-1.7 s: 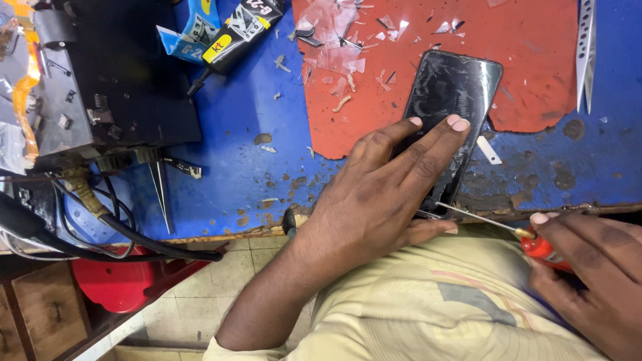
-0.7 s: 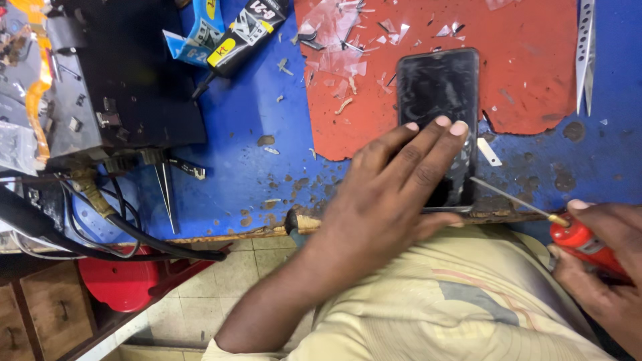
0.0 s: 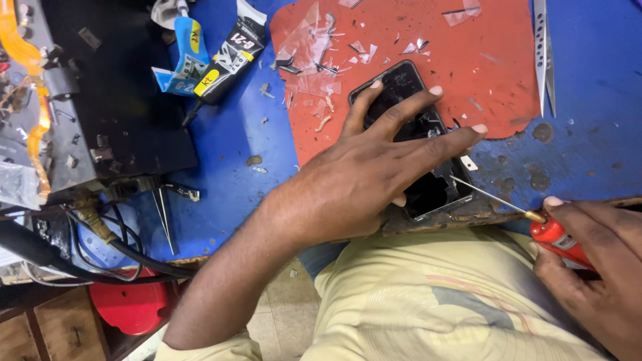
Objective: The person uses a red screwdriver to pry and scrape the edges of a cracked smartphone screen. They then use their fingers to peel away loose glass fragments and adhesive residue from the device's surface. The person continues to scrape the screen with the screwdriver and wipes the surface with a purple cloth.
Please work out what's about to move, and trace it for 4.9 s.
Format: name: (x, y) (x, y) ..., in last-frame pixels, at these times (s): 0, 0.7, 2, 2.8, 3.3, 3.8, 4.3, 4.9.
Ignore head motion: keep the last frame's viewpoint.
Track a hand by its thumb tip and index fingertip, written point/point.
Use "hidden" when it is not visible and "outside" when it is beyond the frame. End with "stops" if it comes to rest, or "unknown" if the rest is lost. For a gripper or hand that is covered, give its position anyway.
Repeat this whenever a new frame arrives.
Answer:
cracked smartphone: (411, 139) (408, 140) (405, 141) (403, 144) (403, 144) (404, 146) (404, 147) (391, 151)
red-handled screwdriver: (551, 231) (552, 234) (543, 244) (538, 242) (542, 244) (534, 249) (533, 254) (491, 307)
left hand: (386, 189)/(477, 126) (397, 201)/(486, 138) (382, 190)/(477, 128) (420, 223)/(479, 120) (422, 224)/(476, 119) (425, 224)/(479, 119) (421, 224)/(479, 124) (386, 300)/(380, 286)
right hand: (542, 241)/(558, 203) (546, 245)/(558, 207) (541, 255)/(549, 214) (537, 255)/(544, 213) (536, 255)/(548, 218) (529, 266)/(539, 225) (531, 270)/(538, 226) (507, 330)/(477, 279)

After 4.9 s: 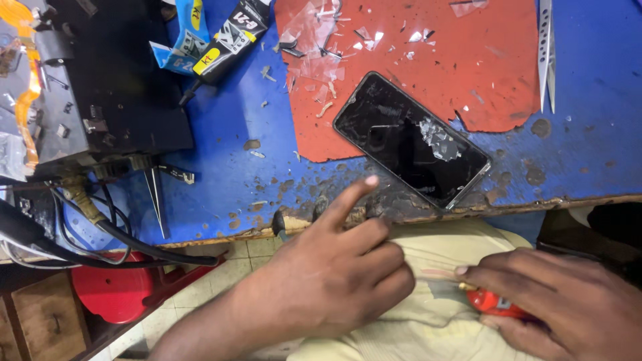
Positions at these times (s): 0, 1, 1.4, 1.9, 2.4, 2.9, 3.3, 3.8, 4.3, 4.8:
cracked smartphone: (412, 140) (412, 140) (412, 140) (412, 140) (412, 140) (400, 142) (400, 152) (402, 161) (465, 79) (456, 66)
red-handled screwdriver: (487, 300) (575, 219) (554, 211) (548, 208) (595, 182) (627, 85) outside (632, 65) stops
small metal cutter blade: hidden hidden hidden hidden hidden hidden hidden hidden (457, 167) (424, 159)
left hand: (389, 291)/(384, 276) (253, 183)/(262, 160) (413, 215)/(423, 185) (448, 201)/(430, 199) (369, 153)/(364, 133) (387, 187)/(402, 102) (398, 200)/(390, 115) (399, 210)/(393, 139) (382, 192)/(371, 134) (412, 191)/(435, 142)
right hand: (497, 323)/(470, 274) (557, 244)/(576, 200) (549, 225)/(562, 184) (541, 224)/(556, 180) (582, 194)/(600, 159) (590, 117)/(569, 129) (613, 113)/(607, 105) (462, 210)/(468, 111) (551, 102)/(454, 97) (519, 70)/(435, 74)

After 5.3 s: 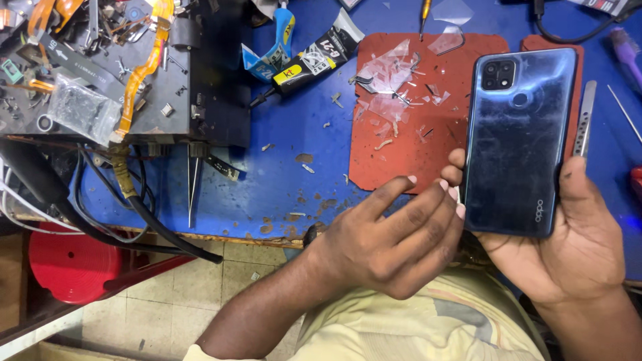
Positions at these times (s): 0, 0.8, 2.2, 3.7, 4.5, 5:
cracked smartphone: (519, 142) (452, 193) (456, 187) (454, 191) stops
small metal cutter blade: (454, 196) hidden (476, 170) (476, 176) (476, 178) (478, 183)
left hand: (438, 234)/(453, 209) (422, 250)/(448, 235) (438, 223)/(448, 148) (433, 222)/(442, 150) (431, 223)/(440, 151) (433, 225)/(445, 154)
right hand: (584, 159)/(494, 140) (486, 243)/(492, 210) (501, 177)/(487, 166) (504, 179)/(483, 169) (505, 179)/(482, 171) (503, 183)/(483, 176)

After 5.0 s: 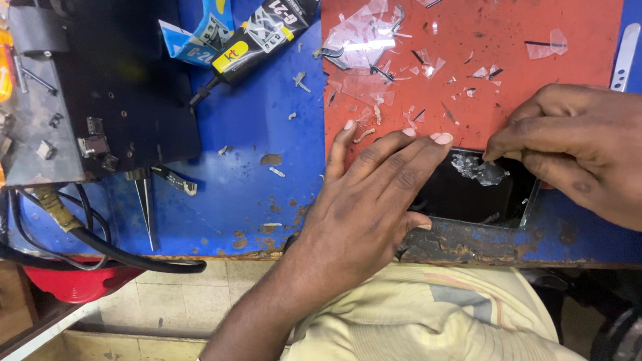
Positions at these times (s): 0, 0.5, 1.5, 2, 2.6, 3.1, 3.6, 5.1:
left hand: (429, 226)/(442, 144) (426, 221)/(440, 139) (425, 220)/(439, 136) (424, 222)/(450, 141) stops
right hand: (517, 158)/(494, 150) (525, 157)/(496, 152) (536, 159)/(501, 153) (527, 147)/(505, 151) (529, 141)/(504, 144) (520, 143)/(500, 152) (518, 140)/(498, 146) (526, 143)/(494, 152)

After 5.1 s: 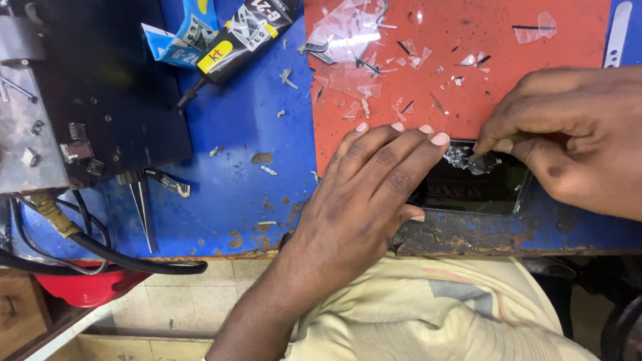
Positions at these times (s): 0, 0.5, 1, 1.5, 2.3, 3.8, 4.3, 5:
small metal cutter blade: (480, 154) (480, 155) (480, 154) (481, 155) (486, 159) (476, 135) (474, 152) (473, 146)
right hand: (518, 132)/(486, 144) (520, 136)/(485, 139) (505, 135)/(480, 145) (504, 142)/(483, 148) (504, 144)/(487, 150) (506, 127)/(489, 122) (495, 158)/(483, 147) (496, 141)/(485, 139)

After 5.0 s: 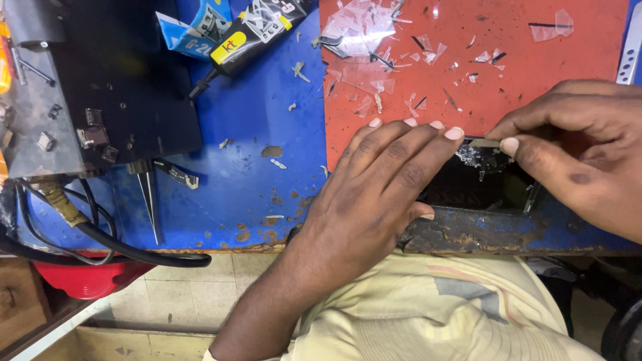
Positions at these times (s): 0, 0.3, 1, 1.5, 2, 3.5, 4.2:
cracked smartphone: (461, 173) (462, 174) (461, 173) (464, 174) (463, 175) (482, 171) (476, 168)
small metal cutter blade: (485, 143) (484, 144) (469, 152) (480, 147) (477, 156) (562, 89) (562, 89)
left hand: (433, 212)/(453, 132) (431, 212)/(456, 137) (430, 213)/(455, 134) (429, 217)/(453, 141) (431, 215)/(452, 140) (471, 163)/(467, 145) (460, 167)/(464, 142)
right hand: (510, 139)/(498, 137) (511, 138)/(496, 138) (499, 142)/(480, 143) (502, 134)/(491, 132) (500, 143)/(486, 145) (492, 212)/(523, 118) (492, 213)/(529, 120)

